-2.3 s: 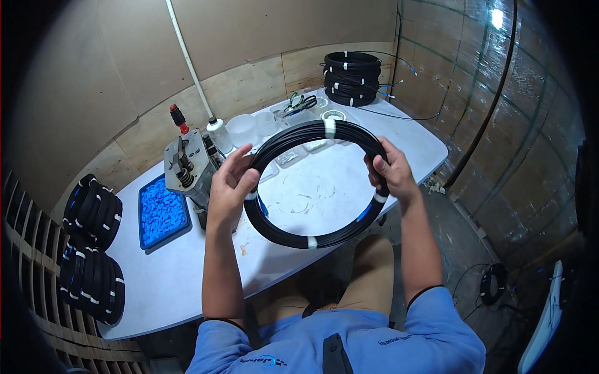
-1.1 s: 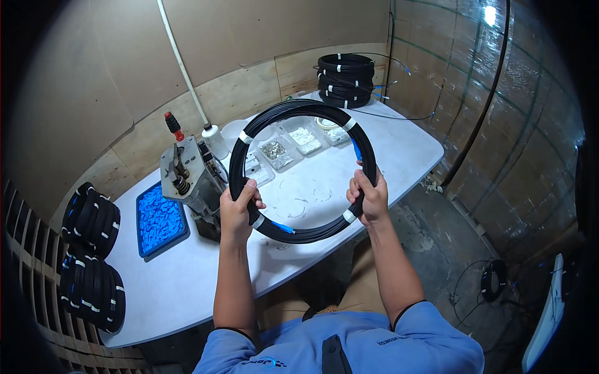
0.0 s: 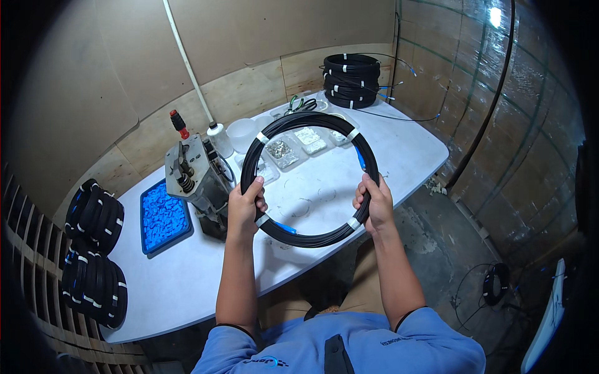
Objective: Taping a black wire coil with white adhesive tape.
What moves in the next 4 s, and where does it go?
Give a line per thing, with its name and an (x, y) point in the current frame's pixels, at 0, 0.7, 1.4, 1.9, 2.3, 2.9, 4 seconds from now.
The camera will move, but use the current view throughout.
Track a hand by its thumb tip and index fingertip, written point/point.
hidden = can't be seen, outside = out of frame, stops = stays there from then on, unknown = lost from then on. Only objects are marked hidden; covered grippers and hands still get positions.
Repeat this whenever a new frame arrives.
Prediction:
left hand: (261, 177)/(259, 187) (242, 174)/(255, 182) (263, 179)/(262, 187) (267, 181)/(263, 189) (265, 179)/(262, 190) (260, 179)/(261, 189) (256, 179)/(256, 192)
right hand: (364, 174)/(364, 176) (370, 174)/(367, 175) (382, 168)/(366, 174) (381, 168)/(366, 175) (382, 170)/(366, 177) (373, 173)/(368, 180) (368, 173)/(360, 177)

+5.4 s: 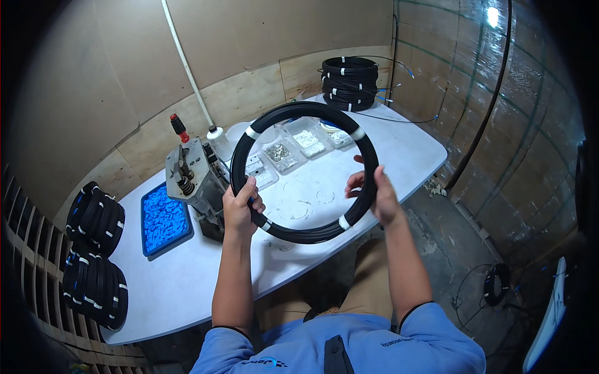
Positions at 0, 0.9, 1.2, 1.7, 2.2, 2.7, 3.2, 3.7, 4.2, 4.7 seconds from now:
black wire coil with white tape bands: (304, 173) (307, 186) (305, 186) (314, 184) (318, 193) (302, 184) (305, 185) (306, 175) (310, 180) (310, 182)
left hand: (252, 177)/(251, 185) (259, 186)/(260, 191) (258, 185)/(257, 191) (265, 183)/(262, 177) (275, 186)/(269, 182) (248, 179)/(249, 189) (251, 181)/(253, 184) (224, 179)/(252, 182) (254, 187)/(264, 198) (248, 180)/(262, 186)
right hand: (384, 159)/(359, 157) (354, 186)/(358, 180) (355, 192)/(357, 177) (368, 171)/(364, 149) (359, 149)/(346, 127) (368, 166)/(353, 168) (361, 168)/(357, 167) (377, 172)/(361, 164) (379, 163)/(364, 171) (376, 167)/(362, 172)

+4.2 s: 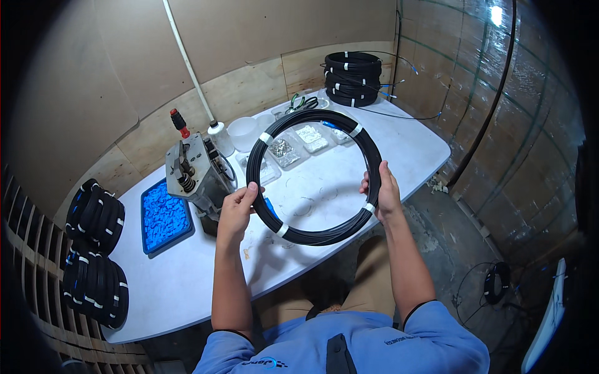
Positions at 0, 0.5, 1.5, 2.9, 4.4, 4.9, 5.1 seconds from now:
black wire coil with white tape bands: (314, 177) (315, 178) (312, 183) (313, 182) (312, 189) stops
left hand: (257, 183)/(268, 194) (252, 177)/(266, 183) (252, 179)/(261, 184) (247, 179)/(258, 184) unknown
right hand: (384, 161)/(369, 168) (381, 164)/(366, 169) (376, 168)/(366, 173) (381, 164)/(369, 172) (361, 177)/(365, 172) stops

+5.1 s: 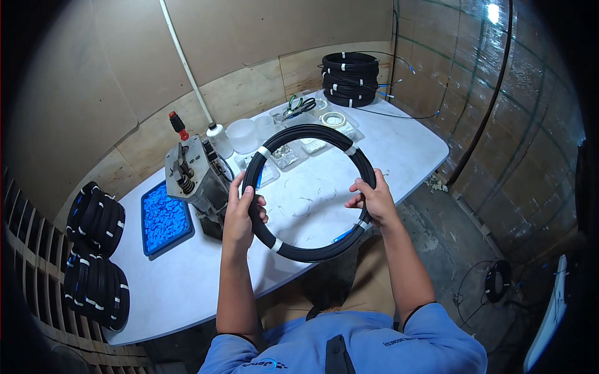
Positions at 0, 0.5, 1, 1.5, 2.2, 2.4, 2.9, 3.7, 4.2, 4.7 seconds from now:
black wire coil with white tape bands: (309, 193) (314, 202) (314, 176) (310, 185) (308, 188) (312, 177) (310, 186) (306, 192) (307, 188) (310, 184)
left hand: (246, 186)/(252, 178) (238, 188)/(257, 185) (258, 198)/(264, 199) (263, 186)/(263, 196) (257, 192)/(258, 200) (258, 190)/(257, 187) (260, 189)/(256, 189) (223, 181)/(246, 178) (250, 196)/(249, 208) (257, 184)/(258, 191)
right hand: (356, 180)/(361, 174) (380, 181)/(371, 157) (377, 167)/(370, 168) (366, 171)/(363, 178) (357, 175)/(359, 169) (363, 160)/(363, 147) (357, 153)/(348, 140) (376, 168)/(352, 165) (357, 180)/(356, 185) (360, 172)/(360, 180)

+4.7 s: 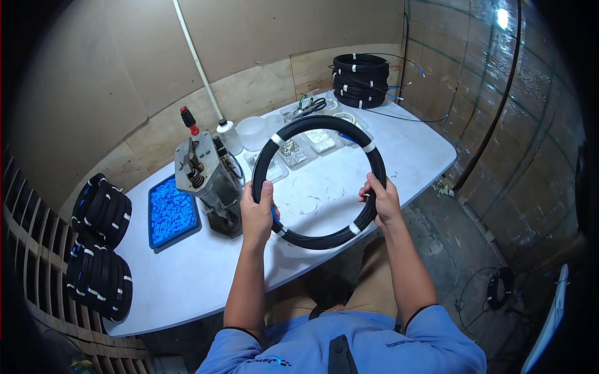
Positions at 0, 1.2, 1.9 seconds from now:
black wire coil with white tape bands: (319, 182) (322, 179) (323, 160)
left hand: (267, 180)/(267, 187) (279, 209)/(268, 174) (294, 202)/(287, 194)

